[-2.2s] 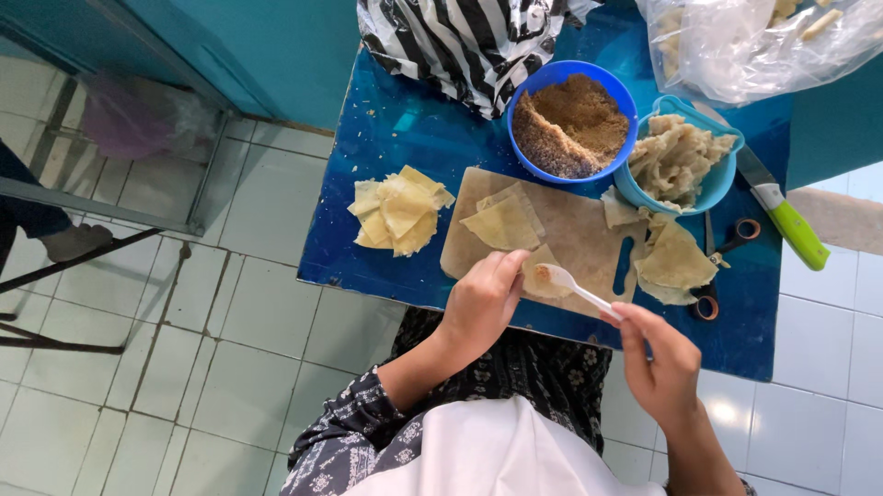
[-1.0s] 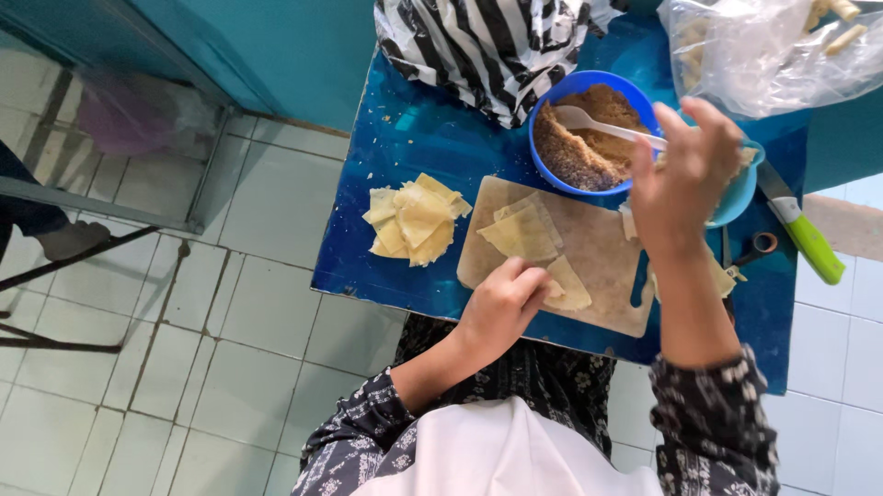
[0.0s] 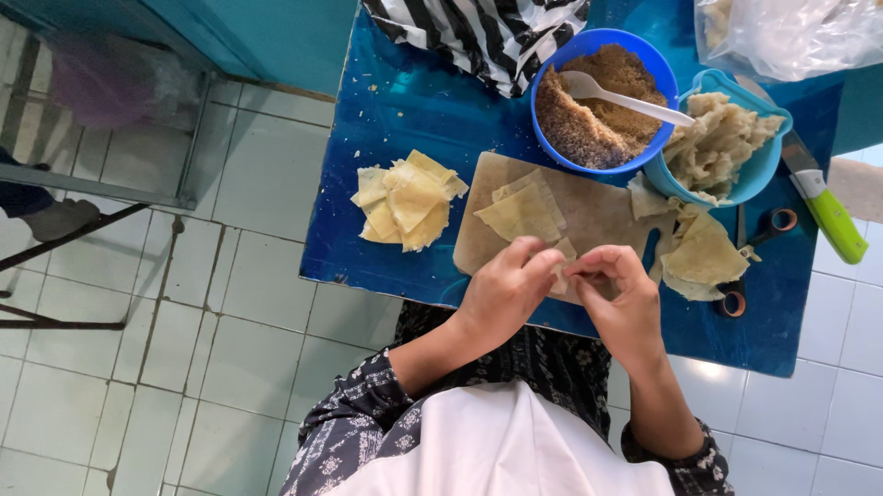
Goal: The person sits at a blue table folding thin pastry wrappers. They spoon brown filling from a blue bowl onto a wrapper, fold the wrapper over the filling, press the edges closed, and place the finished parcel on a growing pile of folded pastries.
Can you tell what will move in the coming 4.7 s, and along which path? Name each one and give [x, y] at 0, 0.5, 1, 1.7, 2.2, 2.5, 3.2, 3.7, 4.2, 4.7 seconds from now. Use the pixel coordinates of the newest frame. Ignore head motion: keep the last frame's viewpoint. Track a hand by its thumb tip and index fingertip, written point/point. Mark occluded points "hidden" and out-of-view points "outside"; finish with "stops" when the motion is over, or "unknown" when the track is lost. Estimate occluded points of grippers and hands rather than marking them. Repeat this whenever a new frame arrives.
thin pastry wrapper: [561, 270] [561, 266] [562, 263] [562, 255] [567, 260] [570, 263] [572, 269] [563, 244] [570, 236] hidden
left hand: [548, 280]/[554, 259] [534, 295]/[550, 276] [552, 274]/[548, 266] [555, 263]/[541, 257] [546, 269]/[566, 247] [558, 270]/[563, 252] [552, 278]/[571, 248] [504, 235]/[509, 194] [489, 216]/[488, 178] [498, 196]/[486, 192]
right hand: [574, 277]/[586, 259] [580, 302]/[570, 281] [569, 280]/[571, 273] [566, 273]/[567, 262] [576, 273]/[574, 263] [565, 279]/[566, 264] [571, 277]/[582, 253] [570, 263]/[582, 228] [586, 240]/[592, 229] outside/[878, 40]

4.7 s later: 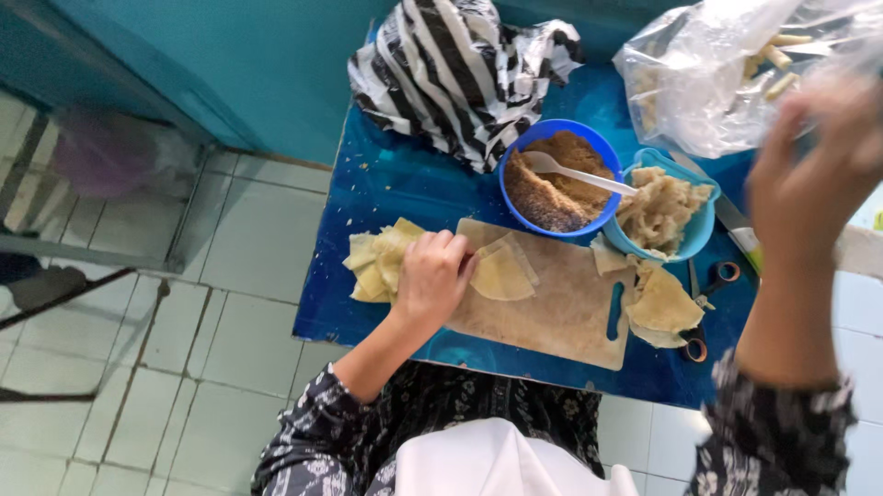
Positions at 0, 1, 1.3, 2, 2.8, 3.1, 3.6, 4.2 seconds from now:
white plastic spoon: [579, 175] [579, 175] [579, 175] [584, 169] [562, 171] [607, 177] [605, 181] [624, 184]
thin pastry wrapper: [501, 273] [542, 318] stops
left hand: [476, 258]/[465, 254] [474, 254]/[465, 253] [503, 310]/[496, 296] [512, 316]/[511, 315] [521, 323]/[512, 319] [517, 323]/[509, 319] stops
right hand: [770, 137]/[763, 133] [585, 355]/[569, 330] [579, 341]/[581, 335] [606, 171]/[614, 166] [601, 179]/[593, 173] [648, 179]/[635, 175] [651, 178]/[635, 176] [677, 188]/[662, 183]

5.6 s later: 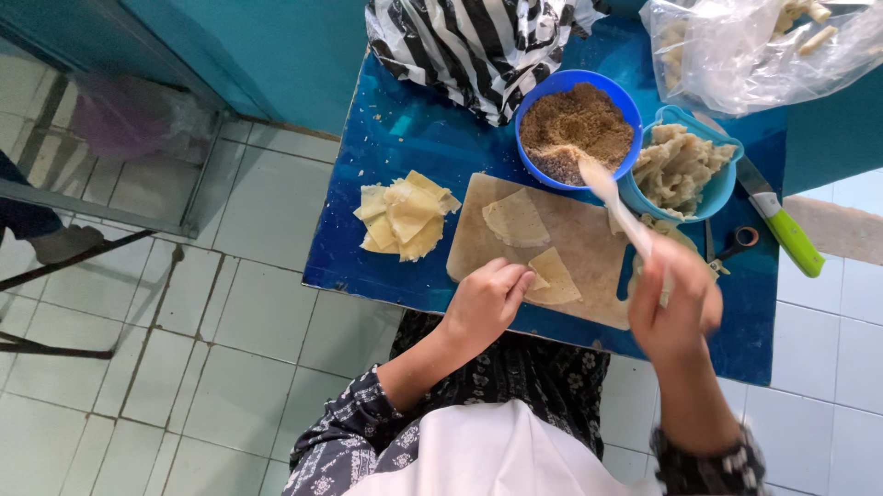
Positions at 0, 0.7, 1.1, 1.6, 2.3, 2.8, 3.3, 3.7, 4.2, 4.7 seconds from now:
white plastic spoon: [617, 208] [597, 131] stops
left hand: [530, 278]/[530, 275] [539, 291]/[531, 287] [539, 294]/[531, 285] [541, 294]/[547, 276] [537, 294]/[533, 284] [535, 286]/[528, 279] [546, 282]/[553, 266] [546, 296]/[547, 268] [543, 286]/[556, 260] [533, 286]/[544, 268]
right hand: [651, 261]/[667, 249] [571, 298]/[582, 296] [578, 287]/[578, 271] [555, 286]/[559, 281] [558, 293]/[565, 286] [555, 290]/[561, 285] [551, 292]/[556, 279] [551, 303]/[558, 289] [551, 300]/[553, 281] [554, 294]/[557, 275]

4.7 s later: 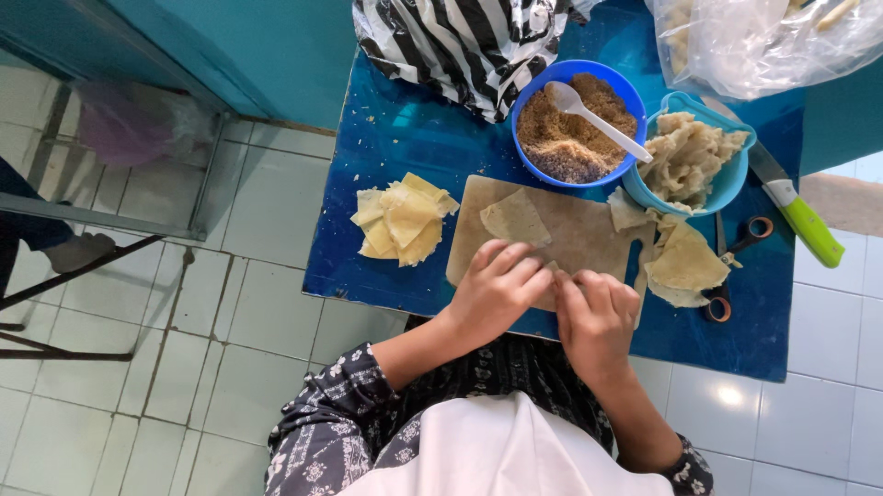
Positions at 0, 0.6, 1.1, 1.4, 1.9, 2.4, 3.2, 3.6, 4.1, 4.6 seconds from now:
white plastic spoon: [599, 123] [599, 123] [599, 123] [599, 123] [599, 123] [600, 118] [606, 125] [620, 133] [586, 280] [559, 300]
thin pastry wrapper: [553, 271] [548, 255] outside hidden hidden hidden hidden hidden hidden hidden
thin pastry wrapper: [515, 220] [515, 220] [515, 220] [515, 220] [541, 237] [551, 272] [535, 273] stops
left hand: [537, 284]/[548, 265] [493, 230]/[487, 201] [504, 217]/[487, 206] [507, 212]/[496, 208] [526, 229]/[521, 209] [531, 268]/[524, 257] [514, 270]/[515, 253] [510, 267]/[511, 250] [504, 268]/[504, 245] [505, 270]/[505, 241]
right hand: [559, 290]/[561, 272] [554, 269]/[557, 248] outside [599, 225]/[596, 214] [577, 267]/[563, 243] [630, 145]/[649, 139] [659, 129]/[655, 130] [677, 139]/[673, 140] [639, 288]/[636, 283] [601, 347]/[596, 333]

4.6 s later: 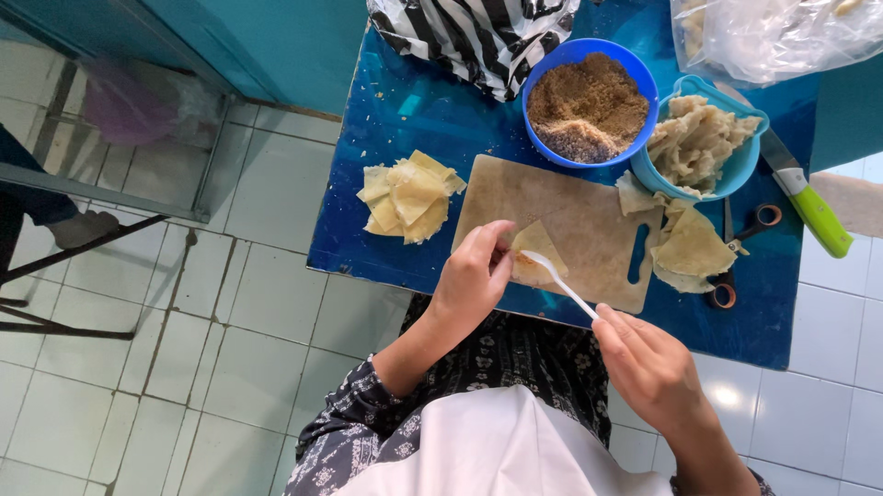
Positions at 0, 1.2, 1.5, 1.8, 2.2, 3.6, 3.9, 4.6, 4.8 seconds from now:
white plastic spoon: [563, 284] [613, 94] stops
left hand: [510, 253]/[511, 224] [526, 264]/[524, 257] [523, 267]/[521, 253] [525, 267]/[533, 250] [517, 280]/[522, 260] [529, 251]/[524, 240] [517, 257]/[517, 252] [517, 255]/[523, 231] [523, 259]/[532, 238]
right hand: [603, 332]/[600, 317] [562, 270]/[569, 263] [550, 264]/[556, 248] [546, 269]/[545, 256] [553, 292]/[545, 269] [550, 257]/[550, 247] [548, 263]/[545, 249] [540, 267]/[533, 253] [543, 261]/[538, 244]

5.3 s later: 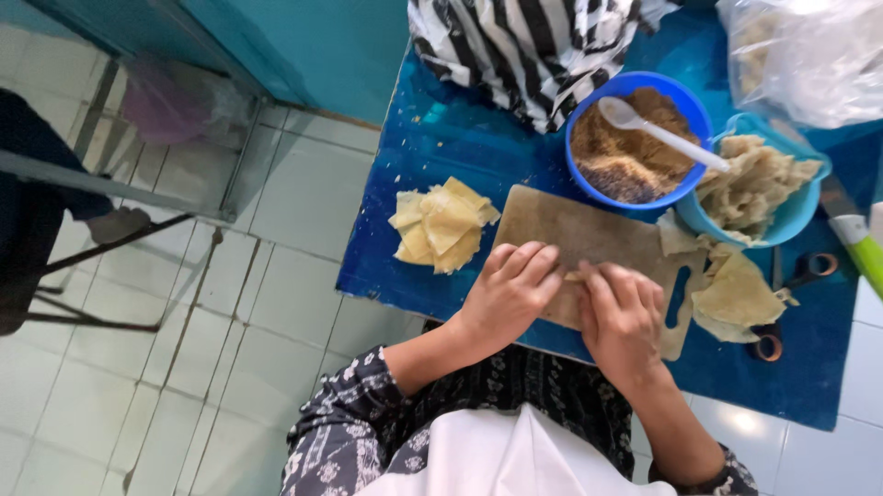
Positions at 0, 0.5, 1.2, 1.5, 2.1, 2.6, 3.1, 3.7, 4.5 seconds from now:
yellow pastry wrapper piece: hidden hidden hidden hidden [459, 196] [459, 191] [487, 192] [539, 252] [534, 245]
left hand: [546, 288]/[560, 265] [502, 260]/[519, 223] [514, 252]/[514, 214] [503, 255]/[516, 224] [455, 199]/[420, 162] [452, 196]/[436, 172] [476, 180]/[470, 171] [517, 242]/[519, 225] [522, 254]/[521, 244]
right hand: [581, 292]/[579, 268] [569, 275]/[570, 260] outside [613, 297]/[615, 275] [606, 287]/[612, 270] [611, 279]/[615, 265] [587, 264]/[587, 241] [561, 238]/[564, 223] [538, 267]/[541, 259]

